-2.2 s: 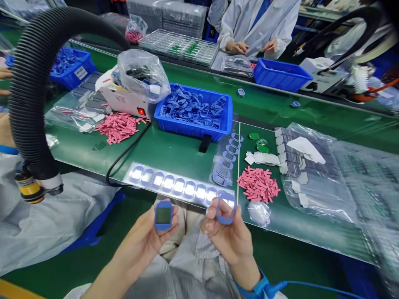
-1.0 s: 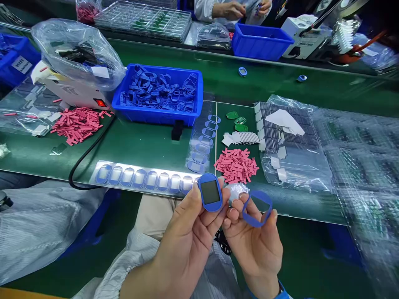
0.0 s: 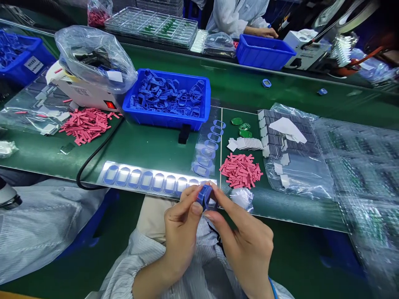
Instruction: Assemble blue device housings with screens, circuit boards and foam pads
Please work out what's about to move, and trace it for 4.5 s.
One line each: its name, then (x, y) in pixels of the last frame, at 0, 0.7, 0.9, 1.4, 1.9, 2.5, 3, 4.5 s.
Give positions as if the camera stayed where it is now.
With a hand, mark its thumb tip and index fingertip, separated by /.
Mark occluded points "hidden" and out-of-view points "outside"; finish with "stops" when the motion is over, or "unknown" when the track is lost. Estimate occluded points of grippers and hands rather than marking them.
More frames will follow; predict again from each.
blue housing with fitted screen: (204, 197) (214, 200) (215, 198) (219, 221) (215, 216) (214, 223) (212, 216) (219, 219)
left hand: (199, 200)/(203, 189) (204, 210)/(215, 194) (207, 212)/(221, 191) (203, 223)/(228, 213) (203, 214)/(221, 214) (209, 223)/(214, 221) (209, 218)/(208, 216) (215, 222)/(220, 208)
right hand: (207, 211)/(214, 182) (211, 211)/(226, 190) (212, 210)/(225, 193) (227, 220)/(220, 215) (212, 222)/(217, 209) (223, 222)/(221, 216) (221, 222)/(220, 214) (227, 218)/(228, 211)

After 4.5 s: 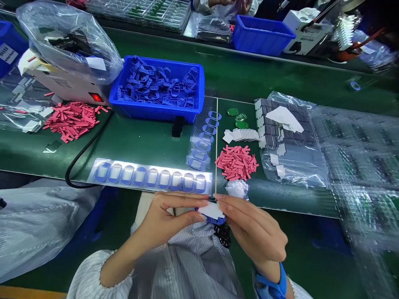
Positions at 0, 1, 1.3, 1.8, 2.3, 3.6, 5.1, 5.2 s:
blue housing with fitted screen: (213, 214) (216, 216) (221, 214) (220, 207) (194, 215) (198, 201) (202, 197) (203, 197)
green oval circuit board: (242, 125) (242, 125) (242, 125) (242, 125) (242, 125) (213, 186) (206, 197) (206, 197)
left hand: (208, 218)/(213, 203) (208, 202)/(224, 193) (215, 204)/(223, 184) (215, 202)/(225, 190) (190, 207)/(200, 199) (189, 195)/(202, 188) (200, 203)/(199, 185) (202, 204)/(200, 184)
right hand: (221, 212)/(220, 206) (221, 204)/(210, 199) (224, 199)/(214, 191) (220, 214)/(224, 181) (248, 165)/(244, 157) (229, 207)/(214, 203) (210, 207)/(206, 187) (211, 208)/(205, 187)

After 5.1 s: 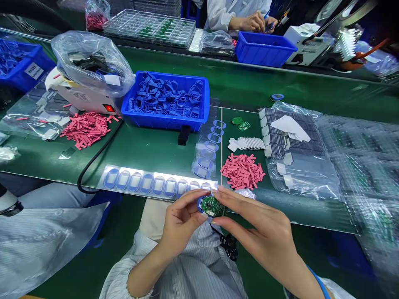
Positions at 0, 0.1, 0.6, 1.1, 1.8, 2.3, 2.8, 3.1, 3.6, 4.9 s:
blue housing with fitted screen: (209, 206) (210, 206) (212, 209) (209, 207) (222, 210) (221, 205) (228, 209) (235, 222) (256, 218) (236, 95)
green oval circuit board: (213, 206) (213, 205) (215, 209) (214, 210) (225, 213) (225, 211) (232, 216) (239, 225) (268, 223) (236, 93)
left hand: (208, 212)/(206, 194) (209, 213)/(207, 193) (214, 221)/(207, 198) (212, 214)/(208, 200) (212, 213)/(222, 202) (209, 205)/(216, 196) (213, 221)/(216, 192) (204, 220)/(217, 204) (219, 216)/(224, 194) (183, 195)/(184, 180)
right hand: (217, 217)/(213, 196) (218, 217)/(212, 196) (220, 218)/(215, 202) (223, 221)/(212, 209) (224, 208)/(223, 207) (225, 213)/(221, 201) (228, 209)/(218, 202) (225, 230)/(221, 203) (241, 228)/(236, 198) (236, 103)/(239, 101)

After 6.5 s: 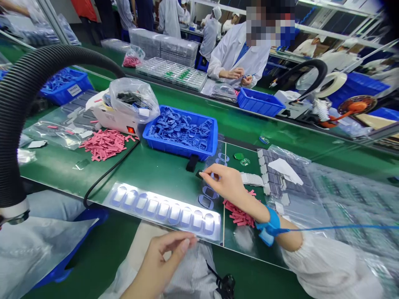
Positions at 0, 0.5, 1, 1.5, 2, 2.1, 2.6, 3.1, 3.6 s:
small dark LCD screen: (199, 175) (229, 249) (238, 250) (239, 254) (218, 228) (219, 231) (230, 249) (232, 259) (233, 258)
left hand: (191, 240)/(197, 236) (231, 257)/(235, 239) (242, 265)/(242, 243) (243, 269)/(242, 244) (223, 236)/(218, 220) (222, 236)/(218, 221) (234, 261)/(228, 239) (233, 263)/(245, 256) (242, 273)/(244, 246)
right hand: (202, 173)/(205, 179) (240, 241)/(243, 248) (249, 243)/(247, 247) (247, 243)/(247, 250) (261, 246)/(260, 253) (252, 237)/(254, 243) (232, 256)/(237, 235) (238, 267)/(245, 264) (239, 246)/(240, 253)

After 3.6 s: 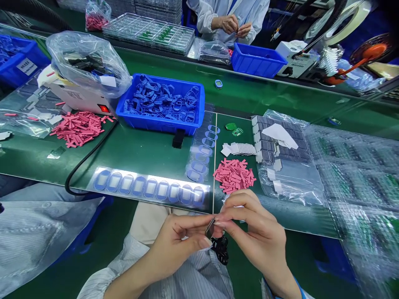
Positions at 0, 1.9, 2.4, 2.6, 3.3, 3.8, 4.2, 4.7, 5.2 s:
small dark LCD screen: (210, 228) (194, 217) (210, 189) (212, 189) (215, 199) (218, 188) (225, 189) (232, 188) (214, 224)
blue plastic housing frame: hidden hidden hidden hidden (177, 101) (163, 87) (187, 116) (224, 220) (205, 224)
left hand: (216, 241)/(223, 215) (199, 220)/(213, 202) (180, 109)/(179, 104) (180, 109)/(179, 103) (178, 103)/(175, 98) (164, 86)/(162, 83) (191, 122)/(189, 113) (230, 239)/(221, 221) (192, 224)/(209, 209)

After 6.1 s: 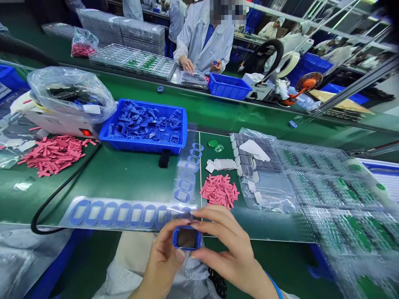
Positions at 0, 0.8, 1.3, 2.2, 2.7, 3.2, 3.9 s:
small dark LCD screen: (186, 238) (158, 234) (183, 235) (171, 247) (165, 243) (191, 234) (198, 281)
blue plastic housing frame: (187, 238) (158, 234) (183, 235) (171, 247) (165, 243) (191, 235) (198, 282)
green oval circuit board: (213, 144) (213, 145) (208, 191) (205, 184) stops
small white pad: hidden (209, 168) (209, 168) (209, 168) (211, 167) (202, 200) (206, 251)
left hand: (178, 250)/(182, 222) (148, 233)/(163, 220) (172, 238)/(188, 221) (158, 245)/(180, 232) (151, 244)/(173, 229) (179, 227)/(199, 214) (182, 277)/(205, 266)
right hand: (193, 262)/(192, 231) (212, 140)/(213, 138) (218, 193)/(213, 194) (212, 177)/(210, 173) (210, 170)/(210, 166) (204, 204)/(199, 202) (204, 266)/(197, 237)

